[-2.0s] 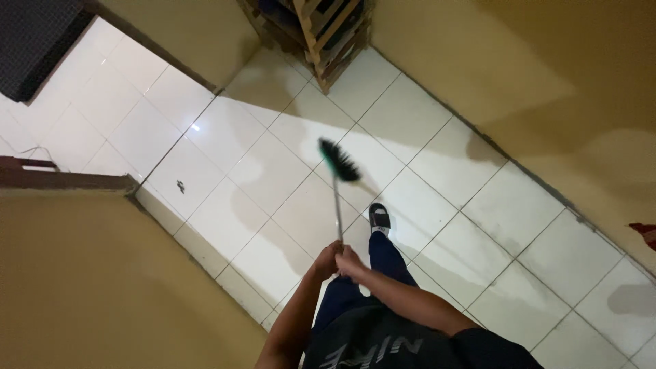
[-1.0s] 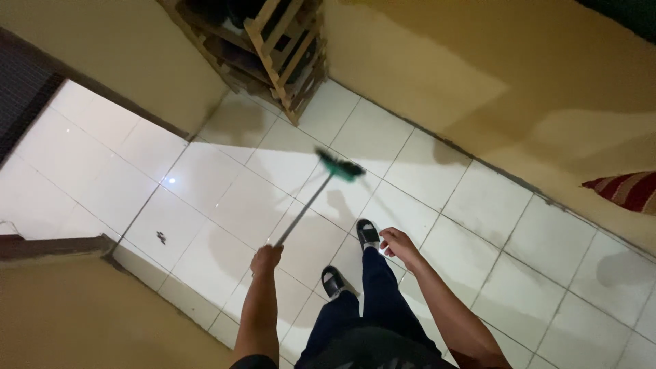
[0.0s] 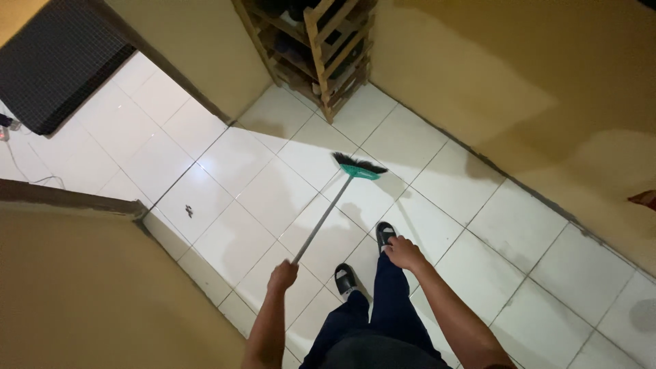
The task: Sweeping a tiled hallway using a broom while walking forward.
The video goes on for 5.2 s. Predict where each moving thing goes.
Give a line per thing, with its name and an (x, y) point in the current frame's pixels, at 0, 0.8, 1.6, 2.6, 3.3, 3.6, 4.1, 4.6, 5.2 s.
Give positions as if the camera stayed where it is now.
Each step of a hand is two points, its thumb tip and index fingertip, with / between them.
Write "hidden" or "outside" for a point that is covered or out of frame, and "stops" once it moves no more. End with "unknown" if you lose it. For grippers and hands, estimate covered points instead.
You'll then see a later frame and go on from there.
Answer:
green broom with black bristles and gray handle: (333, 203) (329, 234) (341, 214) (376, 180) (350, 180) (364, 166) (310, 236) (329, 187) (302, 234)
left hand: (297, 263)/(291, 268) (293, 305)/(287, 310) (313, 263)/(305, 270) (338, 227)/(333, 228) (316, 249)/(311, 259) (338, 210)/(332, 214) (290, 303)/(285, 312) (303, 256)/(300, 269) (279, 302)/(274, 314)
right hand: (385, 245)/(391, 250) (406, 236)/(402, 223) (428, 245)/(429, 241) (413, 227)/(414, 223) (409, 225)/(408, 218) (407, 219)/(406, 215) (413, 230)/(414, 227) (397, 231)/(398, 226) (407, 251)/(411, 249)

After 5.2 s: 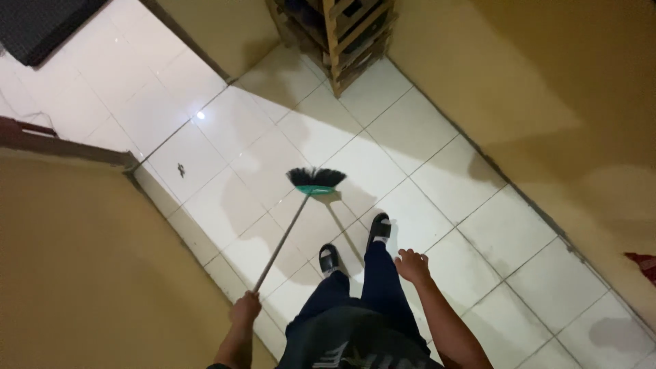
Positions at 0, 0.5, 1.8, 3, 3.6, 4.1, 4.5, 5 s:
green broom with black bristles and gray handle: (292, 222) (276, 203) (265, 166) (266, 60) (302, 106) (271, 64) (299, 114) (290, 86)
left hand: (260, 289)/(255, 298) (241, 284)/(234, 296) (272, 254)/(273, 258) (273, 209)/(270, 219) (273, 146)/(271, 137) (273, 193)/(270, 190) (269, 201)/(268, 206) (271, 181)/(272, 182)
right hand: (394, 256)/(399, 252) (372, 262)/(377, 257) (289, 230)/(295, 229) (295, 92)/(291, 94) (341, 141)/(346, 146) (301, 105)/(305, 110) (331, 149)/(339, 158) (341, 128)/(344, 127)

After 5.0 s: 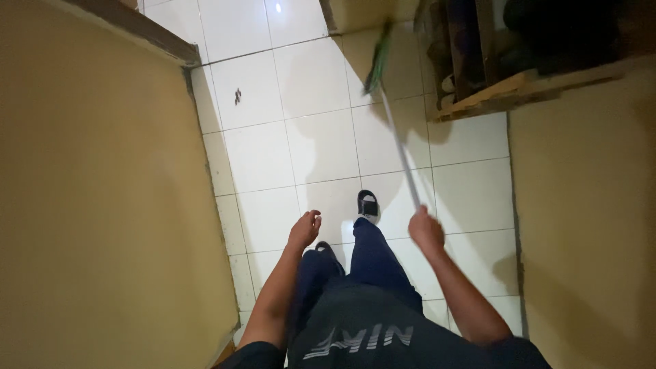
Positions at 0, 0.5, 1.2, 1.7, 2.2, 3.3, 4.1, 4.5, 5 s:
green broom with black bristles and gray handle: (395, 133) (377, 165) (342, 273) (461, 331) (398, 277) (460, 327) (324, 275) (336, 281) (360, 311)
left hand: (320, 217)/(320, 213) (298, 251)/(296, 249) (277, 298)/(278, 289) (308, 299)/(309, 287) (328, 298)/(329, 288) (347, 291)/(348, 281) (321, 298)/(322, 290) (332, 322)/(329, 308) (353, 330)/(350, 324)
right hand: (417, 215)/(419, 210) (377, 219)/(387, 208) (366, 340)/(366, 333) (417, 368)/(426, 364) (362, 325)/(365, 319) outside (324, 320)/(326, 313) (314, 335)/(323, 323) (337, 346)/(331, 338)

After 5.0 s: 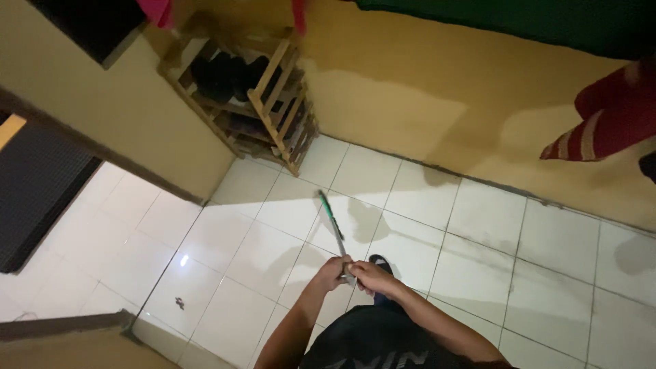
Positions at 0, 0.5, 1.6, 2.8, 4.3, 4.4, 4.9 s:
green broom with black bristles and gray handle: (338, 238) (353, 219) (337, 233) (365, 175) (337, 221) (328, 235) (322, 224)
left hand: (356, 257)/(358, 263) (330, 275)/(325, 281) (313, 292)/(309, 297) (340, 221)/(335, 222) (315, 278)/(308, 284) (306, 299)/(300, 309) (296, 297)/(291, 309)
right hand: (351, 267)/(349, 275) (390, 241)/(385, 248) (419, 224)/(419, 229) (407, 202)/(403, 193) (428, 256)/(430, 255) (423, 253)/(423, 247) (350, 245)/(347, 238)

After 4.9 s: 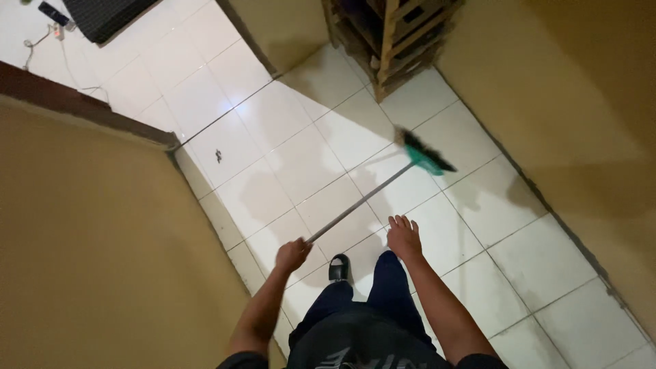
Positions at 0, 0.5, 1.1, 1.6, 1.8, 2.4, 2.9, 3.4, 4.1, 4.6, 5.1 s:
green broom with black bristles and gray handle: (376, 191) (345, 217) (331, 213) (357, 211) (343, 229) (326, 238) (343, 229) (299, 253) (490, 233) (501, 289) (410, 231)
left hand: (313, 244)/(303, 248) (297, 255)/(290, 257) (273, 267)/(262, 282) (309, 246)/(302, 247) (287, 276)/(281, 276) (258, 300)/(248, 309) (298, 263)/(291, 263) (239, 308)/(228, 317) (399, 279)/(396, 277) (360, 245)/(354, 237) (327, 265)/(322, 260)
right hand: (390, 229)/(391, 217) (392, 244)/(394, 231) (392, 268)/(398, 257) (384, 257)/(387, 242) (386, 261)/(389, 247) (385, 285)/(388, 276) (384, 300)/(390, 295) (400, 321)/(404, 318) (404, 255)/(398, 260) (459, 318)/(465, 321) (374, 262)/(382, 262)

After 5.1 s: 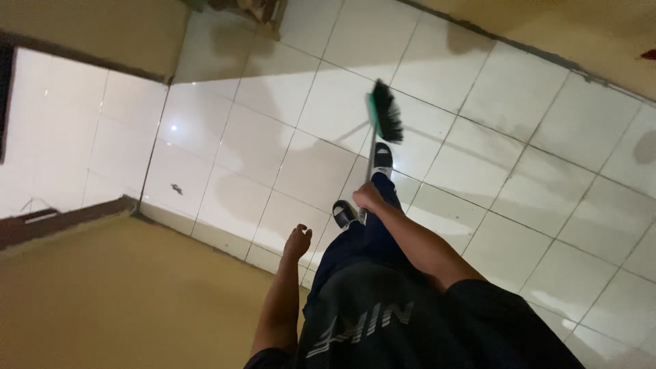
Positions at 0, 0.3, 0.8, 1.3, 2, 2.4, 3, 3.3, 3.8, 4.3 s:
green broom with black bristles and gray handle: (372, 147) (331, 162) (308, 185) (420, 83) (331, 139) (357, 85) (362, 65) (316, 141) (345, 103) (388, 48)
left hand: (313, 227)/(307, 225) (291, 245)/(286, 245) (284, 249)/(281, 246) (307, 209)/(305, 204) (320, 186)/(322, 180) (314, 184)/(315, 181) (324, 202)/(323, 200) (324, 211)/(322, 209) (312, 196)/(314, 191) (317, 204)/(318, 200)
right hand: (356, 195)/(365, 190) (328, 211)/(342, 200) (344, 222)/(347, 216) (418, 143)/(425, 136) (344, 186)/(354, 170) (405, 116)/(403, 115) (363, 133)/(366, 135) (334, 192)/(342, 175) (403, 123)/(399, 119) (386, 109)/(392, 105)

